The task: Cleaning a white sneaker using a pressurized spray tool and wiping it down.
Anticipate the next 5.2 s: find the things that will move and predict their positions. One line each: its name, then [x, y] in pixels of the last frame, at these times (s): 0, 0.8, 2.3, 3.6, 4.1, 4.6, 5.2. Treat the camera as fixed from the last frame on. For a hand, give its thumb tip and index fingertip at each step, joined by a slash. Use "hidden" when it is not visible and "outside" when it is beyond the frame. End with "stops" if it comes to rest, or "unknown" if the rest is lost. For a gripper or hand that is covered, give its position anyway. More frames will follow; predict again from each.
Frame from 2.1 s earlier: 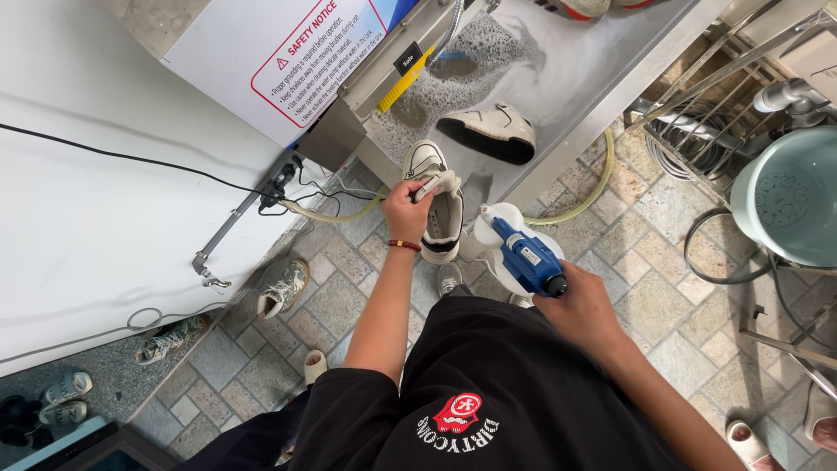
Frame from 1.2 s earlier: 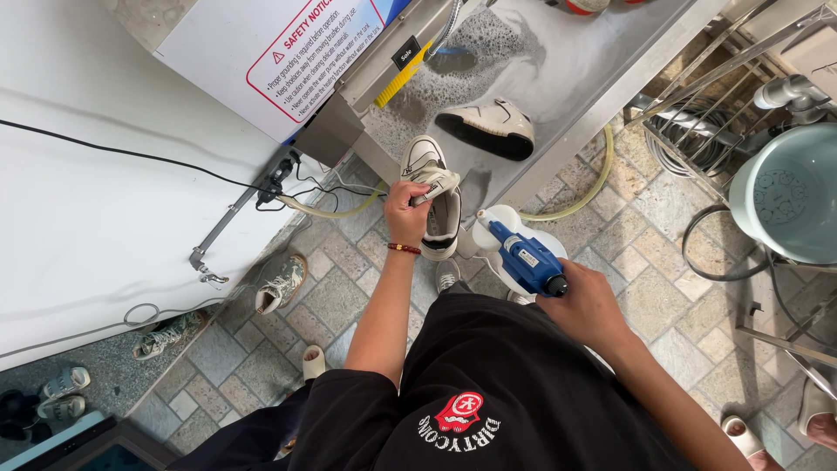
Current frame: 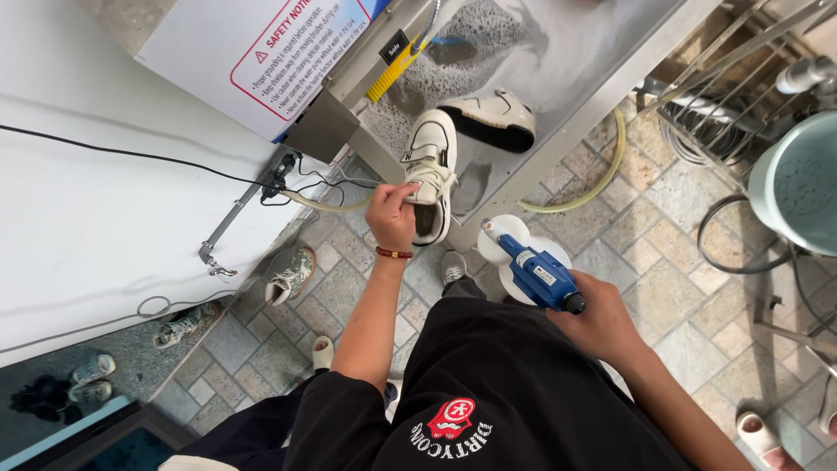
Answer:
white sneaker with black trim: [430, 175] [443, 170] [441, 172] [442, 163] [444, 165] [423, 180] [439, 195]
blue spray gun with white tank: [534, 268] [523, 268] [520, 269] [524, 276] [522, 280] [541, 268] [541, 269]
left hand: [406, 195]/[415, 185] [423, 176]/[421, 165] [425, 183]/[423, 172] [408, 184]/[401, 178] [410, 183]/[405, 179] [410, 172]/[409, 161] [423, 185]/[422, 177]
right hand: [551, 311]/[553, 279] [534, 308]/[548, 270] [531, 308]/[546, 270] [538, 318]/[546, 276] [540, 321]/[546, 279] [559, 310]/[561, 274] [556, 312]/[557, 287]

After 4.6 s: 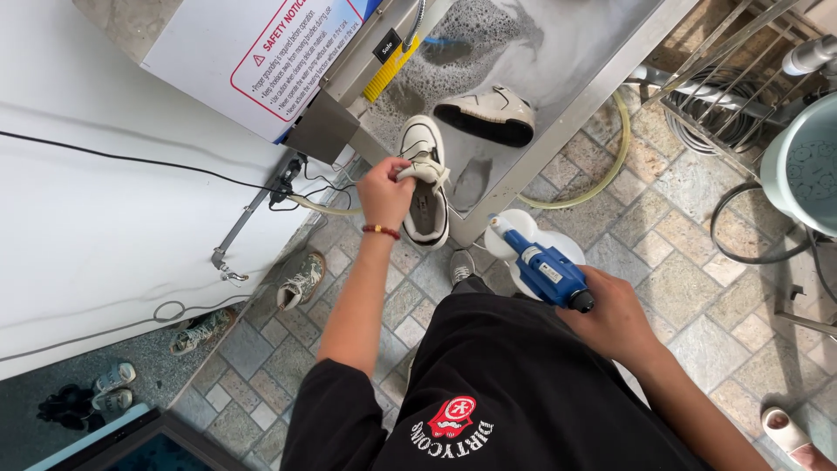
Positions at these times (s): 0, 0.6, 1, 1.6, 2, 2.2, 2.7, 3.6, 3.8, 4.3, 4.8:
white sneaker with black trim: [424, 182] [440, 196] [453, 196] [454, 192] [454, 193] [454, 192] [453, 193] [453, 193] [454, 191] [451, 182] [449, 181]
blue spray gun with white tank: [541, 266] [542, 267] [544, 267] [537, 266] [536, 265] [537, 265] [538, 263] [532, 257] [535, 258] [555, 254] [575, 256]
left hand: [411, 174]/[409, 163] [424, 186]/[423, 178] [442, 195]/[437, 183] [442, 187]/[431, 181] [443, 188]/[433, 183] [445, 190]/[435, 185] [447, 194]/[436, 189] [448, 197]/[437, 193] [449, 200]/[441, 195] [472, 222]/[440, 199] [459, 226]/[433, 182]
right hand: [560, 308]/[562, 271] [558, 310]/[559, 285] [557, 309]/[560, 283] [552, 307]/[557, 277] [551, 307]/[558, 273] [551, 308]/[557, 274] [555, 305]/[559, 272] [552, 299]/[554, 268] [554, 299]/[556, 269] [564, 294]/[567, 268] [587, 296]/[591, 277]

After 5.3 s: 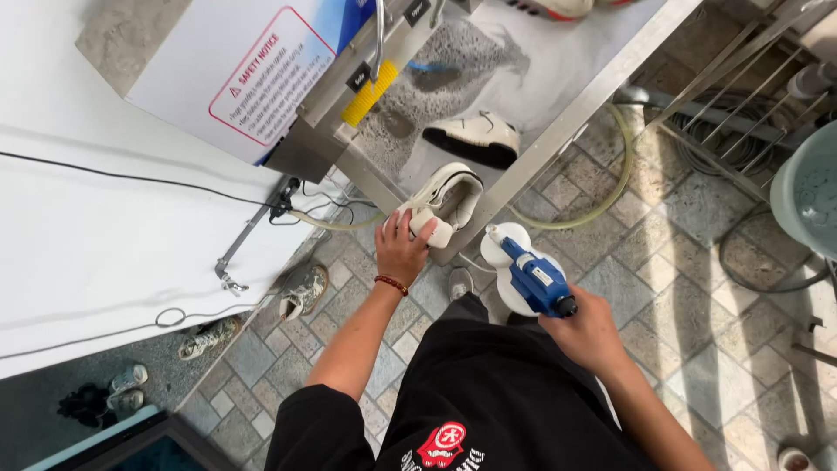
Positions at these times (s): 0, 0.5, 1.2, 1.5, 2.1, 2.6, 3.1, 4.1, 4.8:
blue spray gun with white tank: [532, 275] [521, 274] [521, 273] [519, 275] [518, 269] [524, 261] [530, 258] [514, 283] [512, 276]

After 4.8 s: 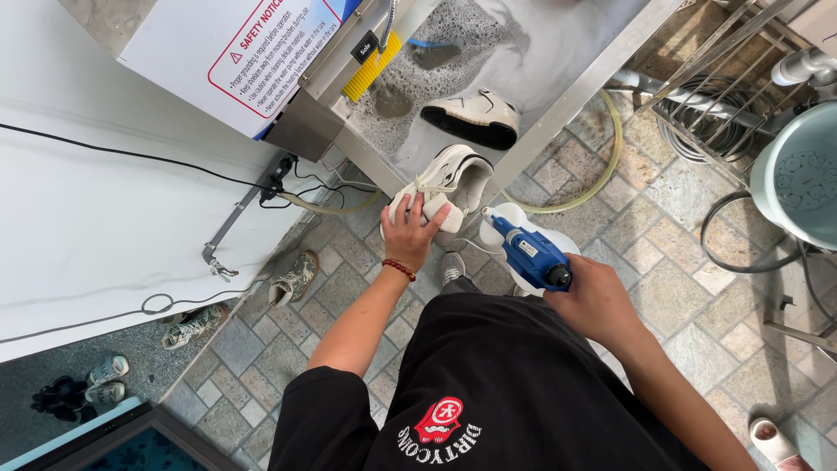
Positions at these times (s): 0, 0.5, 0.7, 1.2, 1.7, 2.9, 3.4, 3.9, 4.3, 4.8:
blue spray gun with white tank: [531, 251] [530, 249] [529, 247] [536, 237] [538, 229] [508, 237] stops
left hand: [429, 217]/[448, 205] [429, 218]/[449, 205] [428, 218]/[449, 205] [430, 217]/[450, 206] [427, 218]/[449, 205] [427, 226]/[420, 186] stops
right hand: [551, 294]/[554, 268] [550, 290]/[556, 266] [549, 289]/[554, 266] [551, 279]/[559, 262] [552, 272]/[561, 257] [522, 277]/[529, 257] [524, 272]/[530, 251] stops

